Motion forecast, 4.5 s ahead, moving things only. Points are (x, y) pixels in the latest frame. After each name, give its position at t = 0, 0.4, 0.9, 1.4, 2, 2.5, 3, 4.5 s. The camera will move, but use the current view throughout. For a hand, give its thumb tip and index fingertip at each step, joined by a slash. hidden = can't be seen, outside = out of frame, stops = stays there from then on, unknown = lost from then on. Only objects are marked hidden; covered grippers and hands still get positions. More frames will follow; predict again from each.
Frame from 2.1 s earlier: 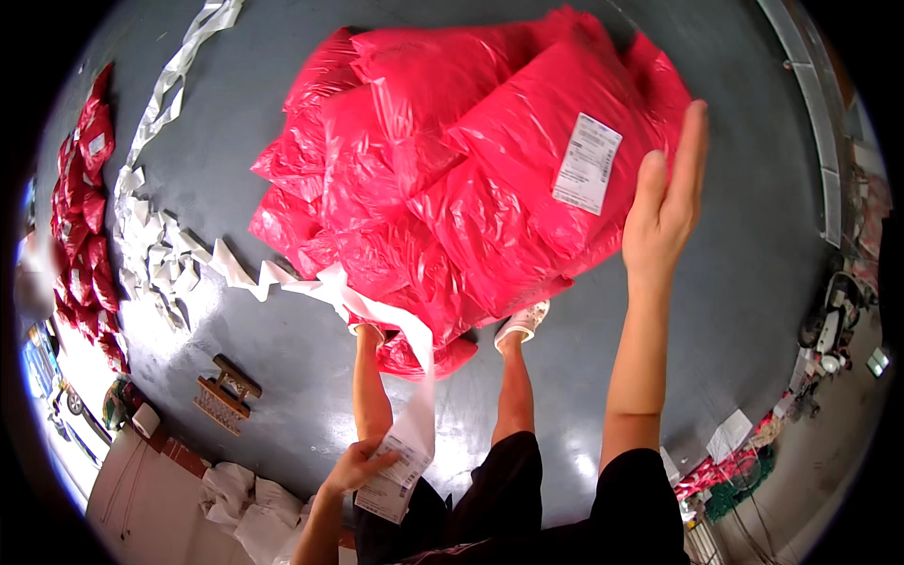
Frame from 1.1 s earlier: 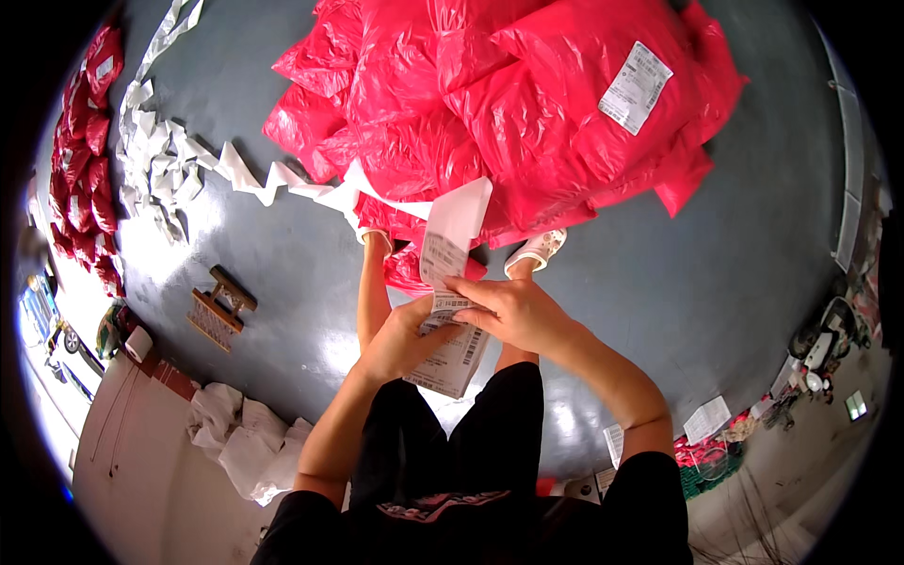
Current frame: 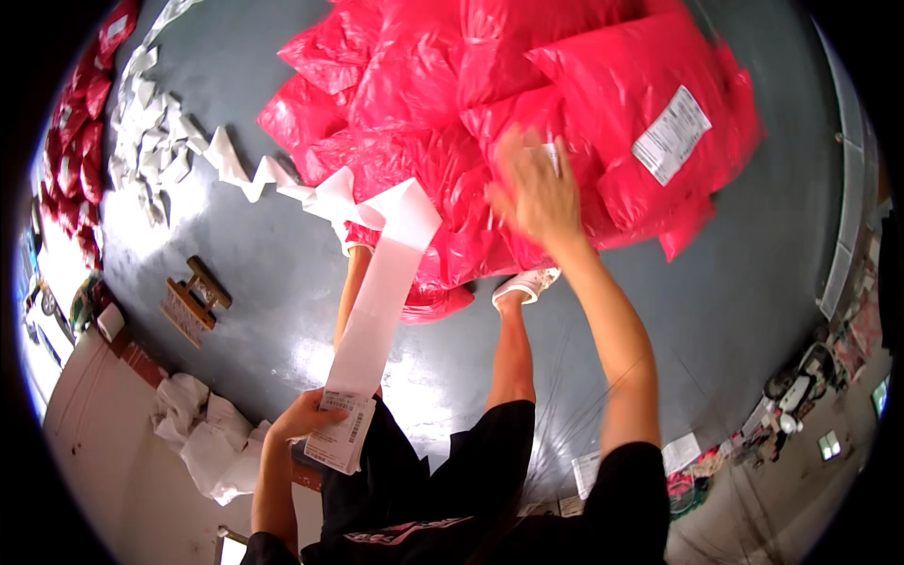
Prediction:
strip of shipping labels with folded stack: (340, 428) (343, 434) (334, 431) (263, 464) (332, 443) (331, 435) (312, 438) (437, 453)
red plastic mailer bag: (643, 113) (643, 113) (643, 113) (643, 113) (643, 113) (680, 140) (509, 451) hidden
red plastic mailer bag: (530, 177) (530, 177) (564, 242) hidden hidden hidden hidden hidden
white shipping label: (544, 160) (548, 214) (579, 240) hidden hidden hidden hidden hidden
left hand: (348, 418)/(349, 402) (345, 421)/(350, 404) (337, 423)/(342, 406) (253, 445)/(256, 431) (324, 434)/(324, 413) (326, 428)/(324, 410) (303, 425)/(308, 407) (445, 415)/(447, 406)
right hand: (501, 193)/(516, 143) (511, 287)/(518, 284) (580, 323)/(581, 354) unknown

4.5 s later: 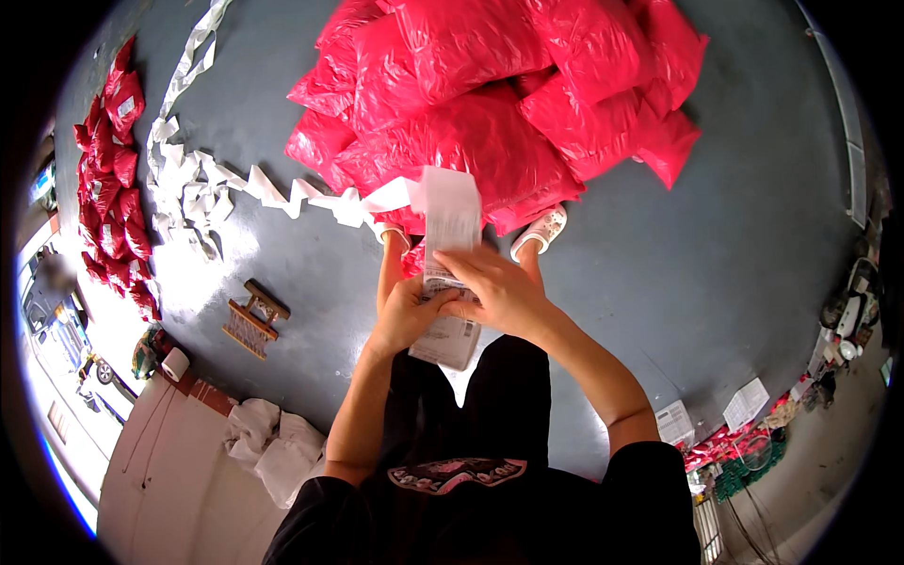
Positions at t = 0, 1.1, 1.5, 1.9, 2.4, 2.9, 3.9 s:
strip of shipping labels with folded stack: (448, 328) (370, 330) (451, 267) (520, 235) (460, 268) (428, 302) (447, 240)
white shipping label: (451, 240) (491, 150) (482, 162) stops
white shipping label: hidden hidden (439, 207) (525, 183) (634, 100) (609, 30) (609, 30)
left hand: (451, 297)/(455, 294) (356, 317)/(380, 297) (456, 251)/(456, 226) (528, 210)/(524, 189) (470, 247)/(469, 237) (435, 282)/(436, 276) (449, 220)/(453, 214)
right hand: (457, 292)/(457, 242) (464, 159)/(493, 127) (470, 221)/(467, 207) (535, 198)/(535, 155) (666, 89)/(650, 91) (608, 40)/(646, 16) (453, 222)/(443, 186)

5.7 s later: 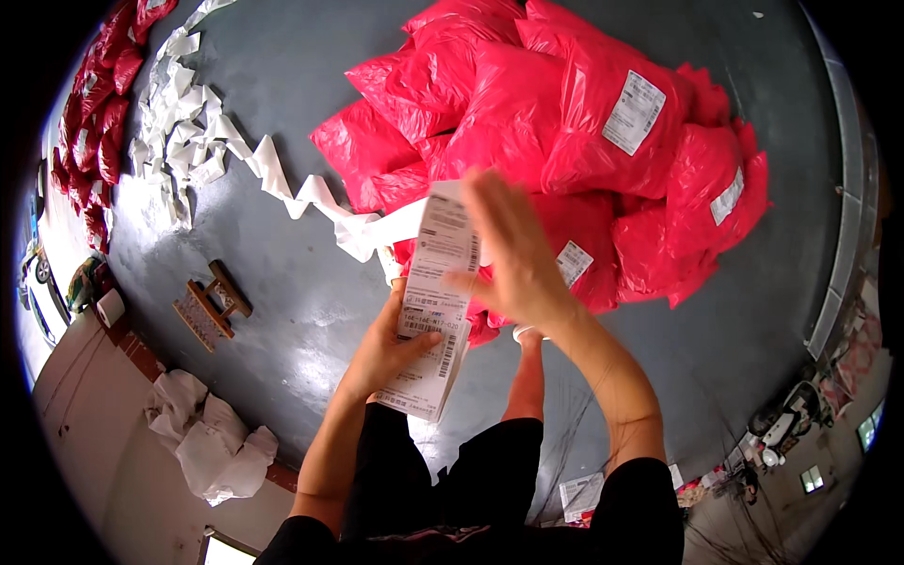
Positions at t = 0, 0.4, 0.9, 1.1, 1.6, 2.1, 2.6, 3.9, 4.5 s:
strip of shipping labels with folded stack: (425, 360) (401, 382) (321, 395) (327, 393) (325, 396) (378, 415) (381, 439) (406, 440) (312, 458)
red plastic mailer bag: (706, 191) (706, 191) (706, 191) (706, 191) (706, 191) (706, 191) (706, 191) (726, 192) hidden
red plastic mailer bag: (614, 116) (614, 116) (614, 116) (614, 116) (614, 116) (613, 105) (667, 350) hidden hidden
white shipping label: (446, 240) (386, 324) (509, 42) (510, 111) (509, 121) (507, 112) stops
left hand: (437, 342)/(428, 300) (408, 360)/(406, 339) (329, 377)/(332, 360) (334, 377)/(338, 359) (332, 381)/(333, 366) (381, 395)/(380, 377) (382, 422)/(384, 402) (403, 426)/(399, 416) (293, 439)/(297, 429)
right hand: (459, 261)/(465, 213) (410, 338)/(404, 324) (539, 89)/(529, 59) (504, 157)/(498, 122) (474, 120)/(490, 88) (565, 167)/(572, 197) (736, 381)/(733, 371) (686, 238)/(682, 255) unknown

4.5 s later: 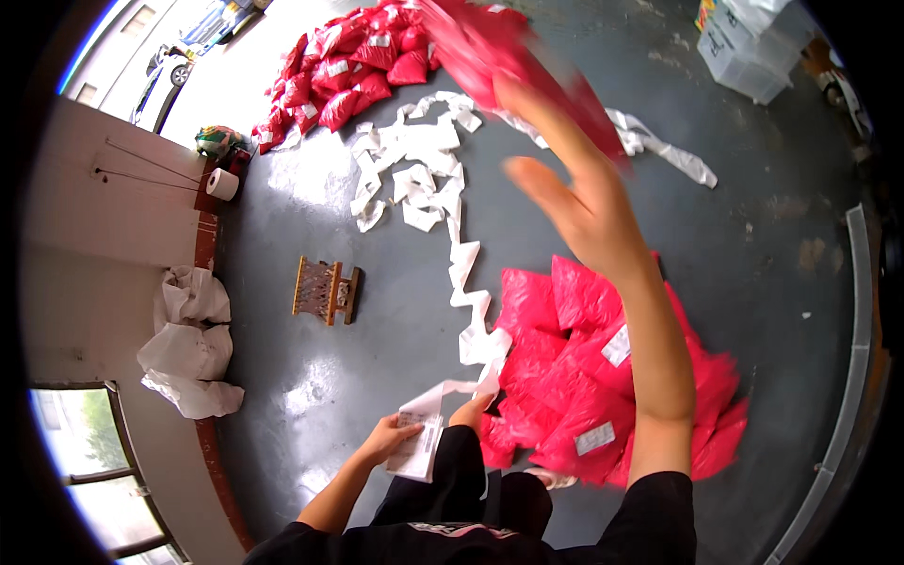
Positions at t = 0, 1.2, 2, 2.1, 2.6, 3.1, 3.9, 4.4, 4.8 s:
strip of shipping labels with folded stack: (415, 445) (411, 440) (429, 459) (436, 456) (484, 481) (439, 440) (563, 475) (581, 507) (526, 487)
red plastic mailer bag: (590, 428) (614, 382) hidden hidden hidden hidden hidden hidden hidden
red plastic mailer bag: (610, 356) (610, 356) (610, 356) (640, 346) (609, 493) (498, 264) hidden hidden hidden
white shipping label: (617, 345) (617, 345) (617, 345) (632, 337) (623, 492) (511, 253) hidden hidden hidden
white shipping label: hidden hidden hidden hidden hidden hidden hidden (590, 487) (661, 488)
left hand: (419, 425)/(419, 423) (414, 420)/(416, 419) (436, 442)/(437, 440) (434, 441)/(434, 441) (492, 460)/(494, 462) (450, 427)/(449, 428) (565, 471)/(569, 455) (591, 498)/(588, 496) (539, 482)/(538, 478)
right hand: (541, 172)/(544, 133) (602, 345)/(601, 345) (586, 343)/(575, 345) (590, 341)/(580, 346) (640, 508)/(630, 518) (526, 343)/(524, 367) (591, 465)/(599, 457) (593, 505)/(601, 490) (675, 500)/(666, 494)

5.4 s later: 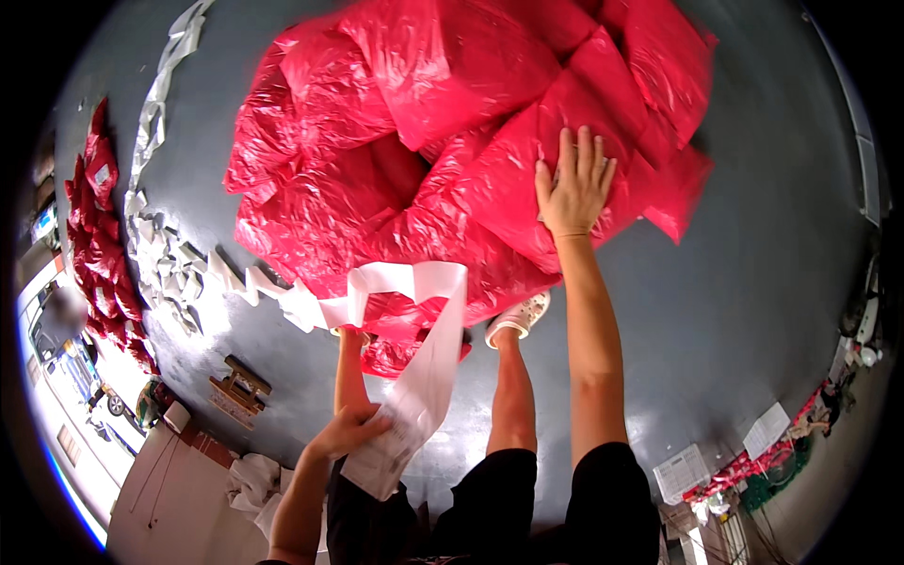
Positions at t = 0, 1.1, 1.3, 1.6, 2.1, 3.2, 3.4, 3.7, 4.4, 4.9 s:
strip of shipping labels with folded stack: (384, 452) (384, 401) (373, 416) (354, 428) (364, 416) (296, 466) (278, 483) (262, 477) (261, 396) (229, 374)
white shipping label: hidden (343, 317) (356, 355) (407, 26) (389, 62) (402, 55) stops
white shipping label: hidden hidden hidden hidden hidden (291, 422) (307, 317) (325, 230) (327, 239) (327, 239)
white shipping label: hidden hidden hidden hidden hidden hidden hidden hidden (255, 346) (222, 274)
left hand: (383, 421)/(387, 418) (387, 371)/(382, 362) (380, 390)/(387, 369) (355, 410)/(362, 399) (366, 406)/(371, 390) (299, 462)/(301, 439) (278, 483)/(282, 469) (270, 497)/(276, 490) (263, 372)/(276, 354) (241, 360)/(233, 310)
right hand: (541, 168)/(573, 133) (377, 349)/(342, 319) (379, 357)/(369, 335) outside (389, 83)/(378, 34) (293, 427)/(309, 427) (325, 310)/(327, 303) (339, 261)/(319, 230) (249, 334)/(255, 320) (210, 231)/(218, 183)

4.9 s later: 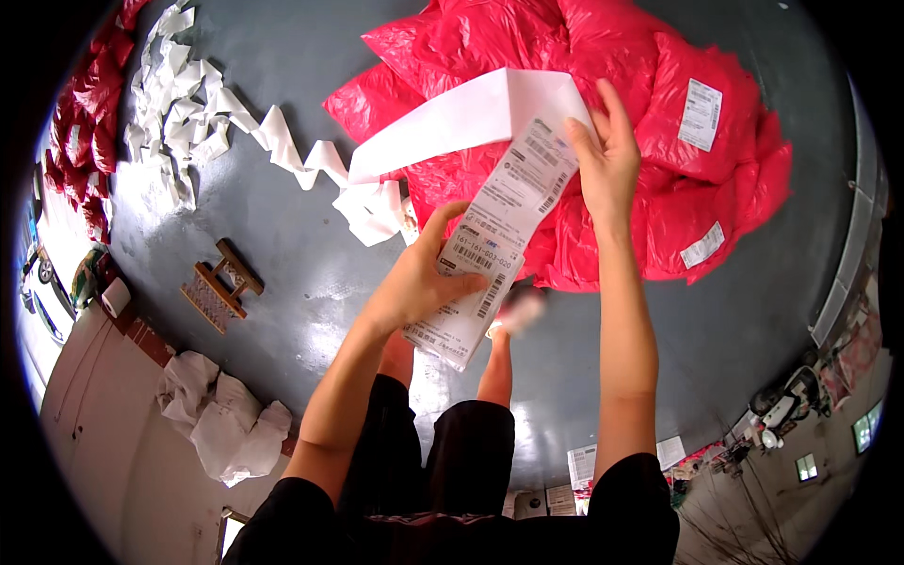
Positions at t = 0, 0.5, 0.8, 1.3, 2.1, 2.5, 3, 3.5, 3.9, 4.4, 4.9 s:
strip of shipping labels with folded stack: (463, 299) (401, 268) (321, 294) (322, 310) (488, 396) (484, 455) (376, 458) (458, 416) (431, 436) (428, 446) (377, 436)
white shipping label: (525, 177) (419, 203) outside (508, 22) hidden hidden hidden hidden hidden hidden hidden
white shipping label: hidden hidden hidden hidden (491, 354) (553, 409) (604, 266) stops
white shipping label: hidden hidden hidden hidden hidden hidden hidden hidden (429, 394) (429, 425) (498, 365)
left hand: (483, 284)/(472, 213) (416, 267)/(416, 225) (337, 281)/(337, 257) (332, 298)/(333, 285) (489, 380)/(493, 370) (491, 440)/(486, 435) (369, 441)/(370, 433) (462, 406)/(457, 390) (436, 428)/(428, 409) (432, 441)/(432, 429) (378, 426)/(374, 418)
right hand: (558, 126)/(593, 90) (436, 193)/(435, 194) outside (477, 3)/outside (501, 387)/(501, 349) (576, 390)/(563, 387) (583, 288)/(609, 260) (471, 388)/(469, 370) (433, 425)/(436, 405) (433, 431)/(427, 422) (482, 370)/(481, 364)

